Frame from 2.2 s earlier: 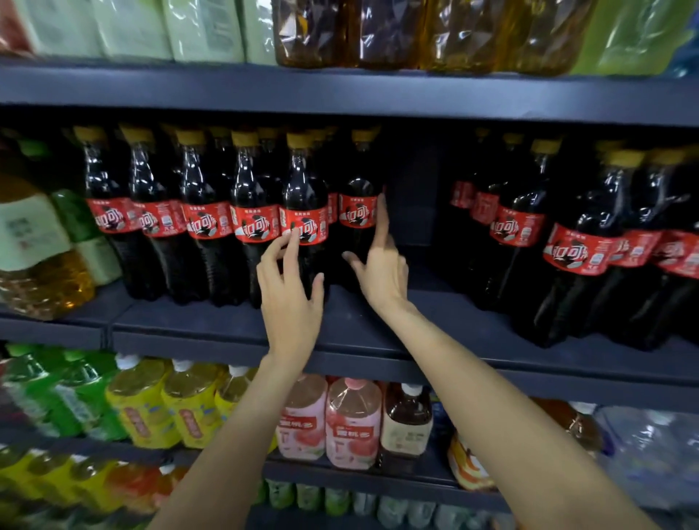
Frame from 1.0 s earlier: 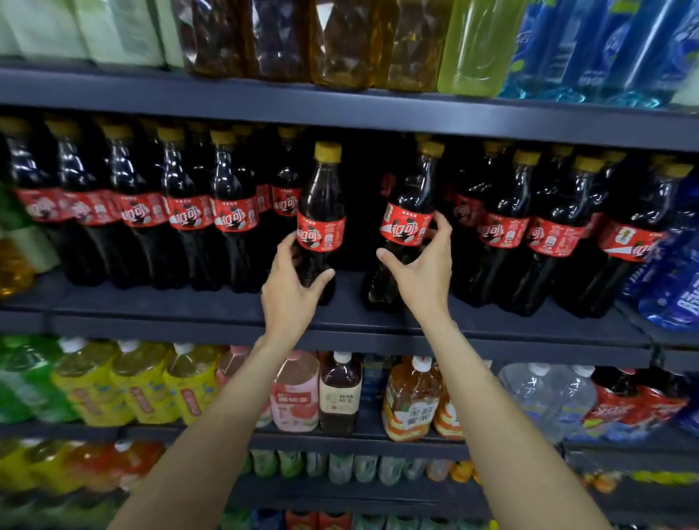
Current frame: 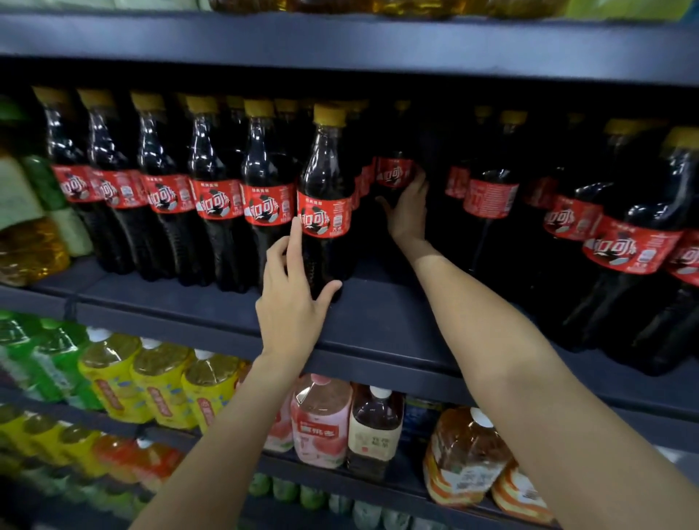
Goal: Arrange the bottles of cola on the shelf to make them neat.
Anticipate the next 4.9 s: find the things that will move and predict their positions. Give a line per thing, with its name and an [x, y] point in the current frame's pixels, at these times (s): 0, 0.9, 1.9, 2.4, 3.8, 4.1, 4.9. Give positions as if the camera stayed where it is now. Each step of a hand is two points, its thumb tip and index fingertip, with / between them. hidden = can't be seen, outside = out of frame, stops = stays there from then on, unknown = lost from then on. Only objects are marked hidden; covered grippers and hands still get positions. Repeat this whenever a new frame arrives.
cola bottle with yellow cap: [324, 214] [318, 209] [318, 211] [320, 209] [385, 196] stops
cola bottle with yellow cap: [490, 198] [478, 202] [403, 188] [394, 185] hidden hidden hidden
cola bottle with yellow cap: [572, 216] [572, 216] [572, 216] [572, 216] [572, 216] [572, 216] [515, 228]
left hand: [341, 281]/[300, 218] [333, 267]/[293, 214] [339, 282]/[300, 220] [342, 281]/[337, 239] [402, 238]/[378, 193] [433, 243]/[447, 220] [517, 276]/[478, 202]
right hand: [380, 199]/[418, 167] [439, 235]/[499, 205] [380, 228]/[422, 186] [376, 226]/[414, 185] [387, 225]/[400, 206] [472, 264]/[481, 233] [556, 289]/[661, 252]

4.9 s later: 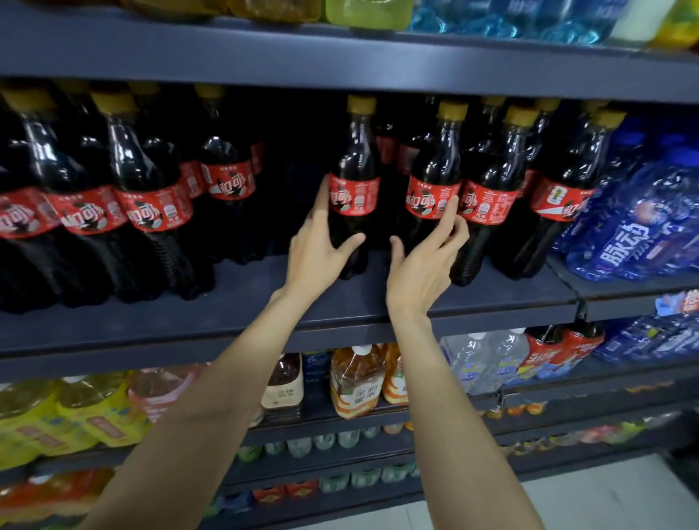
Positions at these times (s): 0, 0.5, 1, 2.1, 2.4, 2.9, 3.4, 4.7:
cola bottle with yellow cap: [354, 195] [232, 206] [230, 203] [221, 204] stops
cola bottle with yellow cap: [430, 198] [322, 176] [286, 146] [288, 142] [288, 142] hidden hidden hidden
cola bottle with yellow cap: [487, 203] [487, 203] [487, 203] [488, 203] [487, 204] [399, 184] [295, 158] hidden
cola bottle with yellow cap: hidden [421, 160] [421, 160] [421, 160] [421, 159] [307, 195] [282, 218] [282, 177]
left hand: [365, 234]/[322, 173] [255, 241]/[193, 194] [259, 262]/[208, 200] [424, 202]/[393, 167] [434, 189]/[393, 154] [336, 230]/[281, 188] [310, 249]/[245, 199] [306, 244]/[265, 208]
right hand: [397, 237]/[456, 199] [307, 222]/[355, 157] [285, 186]/[309, 131] [455, 226]/[521, 199] [455, 229]/[522, 187] [374, 214]/[423, 168] [277, 187]/[303, 156] [258, 189]/[307, 153]

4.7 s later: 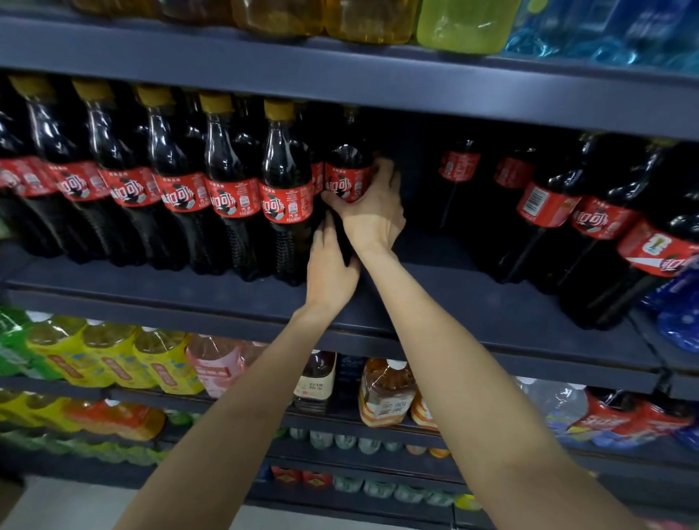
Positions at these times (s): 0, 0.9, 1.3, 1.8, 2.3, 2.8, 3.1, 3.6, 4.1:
cola bottle with yellow cap: [459, 165] [458, 165] [410, 217] [346, 216] [343, 210] [349, 213] [346, 208] stops
cola bottle with yellow cap: [547, 204] [553, 206] [548, 207] [437, 178] [410, 170] [414, 156] [412, 156] [400, 153] [421, 154]
left hand: [358, 249]/[326, 209] [472, 196]/[431, 164] [422, 252]/[383, 202] [368, 238]/[312, 204] [352, 252]/[310, 204] [367, 251]/[319, 219] [358, 258]/[313, 221] [354, 256]/[310, 219] [438, 260]/[442, 235]
right hand: [322, 191]/[375, 161] [508, 236]/[571, 211] [498, 234]/[566, 202] [402, 204]/[463, 166] [396, 201]/[430, 161] [381, 176]/[434, 157] [390, 191]/[425, 152] [378, 188]/[418, 149] [457, 242]/[461, 219]

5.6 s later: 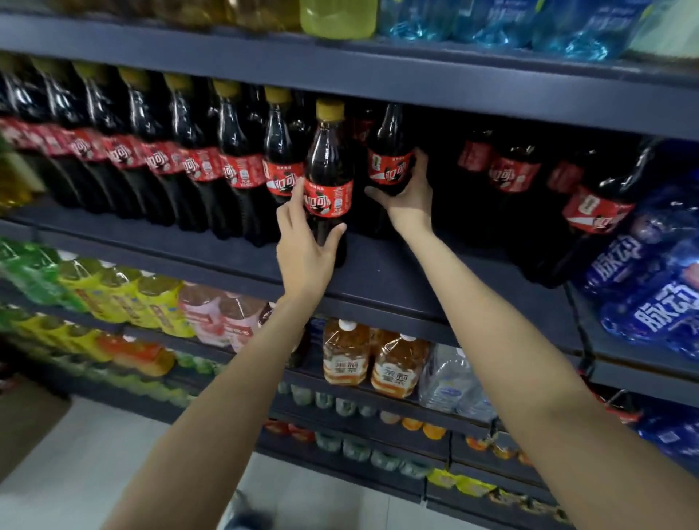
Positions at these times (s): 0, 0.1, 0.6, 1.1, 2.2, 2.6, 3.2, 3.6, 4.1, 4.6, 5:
cola bottle with yellow cap: [328, 198] [327, 194] [335, 188] [350, 165] [343, 163] [343, 163] hidden hidden hidden hidden hidden
cola bottle with yellow cap: [390, 166] [381, 161] [368, 148] hidden hidden hidden hidden hidden hidden hidden hidden
cola bottle with yellow cap: [513, 174] [513, 174] [513, 174] [513, 174] [510, 174] [421, 213] [337, 187] [333, 181] stops
cola bottle with yellow cap: [596, 210] [596, 210] [596, 210] [596, 210] [598, 209] [552, 214] [412, 164] [411, 157] [402, 136] stops
left hand: [342, 222]/[298, 180] [343, 218]/[296, 180] [340, 245]/[306, 207] [354, 221]/[326, 193] [522, 204]/[483, 171] [436, 243]/[397, 196] [357, 226]/[318, 172] [346, 244]/[323, 187] [349, 242]/[326, 188] [429, 219]/[431, 194] [479, 190]/[456, 146]
right hand: [364, 191]/[407, 153] [357, 184]/[395, 150] [360, 192]/[382, 154] [383, 178]/[394, 150] [573, 229]/[658, 192] [526, 221]/[586, 197] [392, 172]/[434, 148] [394, 202]/[437, 152] [383, 176]/[428, 137] [519, 204]/[528, 185] [533, 206]/[607, 169]

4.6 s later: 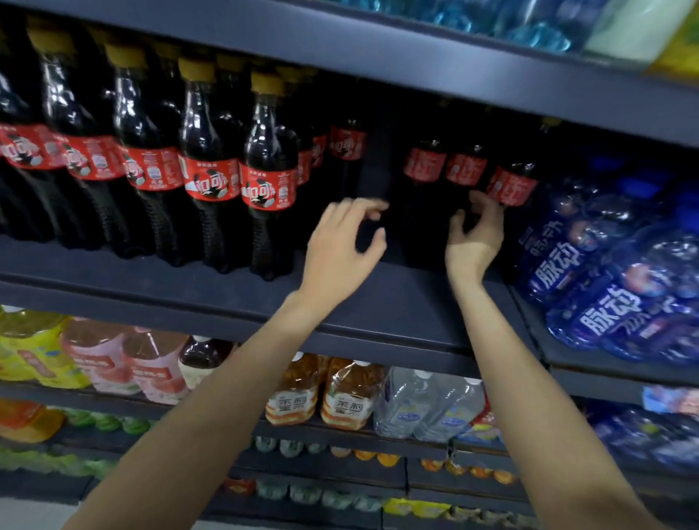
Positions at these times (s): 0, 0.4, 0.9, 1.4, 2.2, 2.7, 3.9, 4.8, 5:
cola bottle with yellow cap: [424, 164] [422, 164] [351, 185] [345, 191] [331, 189] [336, 175] [331, 175] [321, 173] [321, 173]
cola bottle with yellow cap: [465, 168] [465, 168] [465, 168] [465, 168] [465, 168] [465, 168] [428, 186] [362, 210] [350, 204]
cola bottle with yellow cap: [511, 187] [508, 187] [413, 167] [396, 170] [357, 160] hidden hidden hidden hidden
left hand: [380, 228]/[381, 201] [424, 200]/[398, 155] [367, 220]/[318, 174] [354, 236]/[310, 171] [338, 231]/[293, 181] [344, 231]/[329, 186] [340, 233]/[303, 191] [289, 235]/[248, 183] [283, 239]/[245, 181]
right hand: [465, 213]/[472, 195] [476, 216]/[538, 180] [384, 198]/[439, 151] [377, 209]/[409, 161] [332, 186]/[360, 158] [343, 185]/[359, 153] [391, 228]/[423, 198] [337, 260]/[371, 209] [325, 249]/[365, 208]

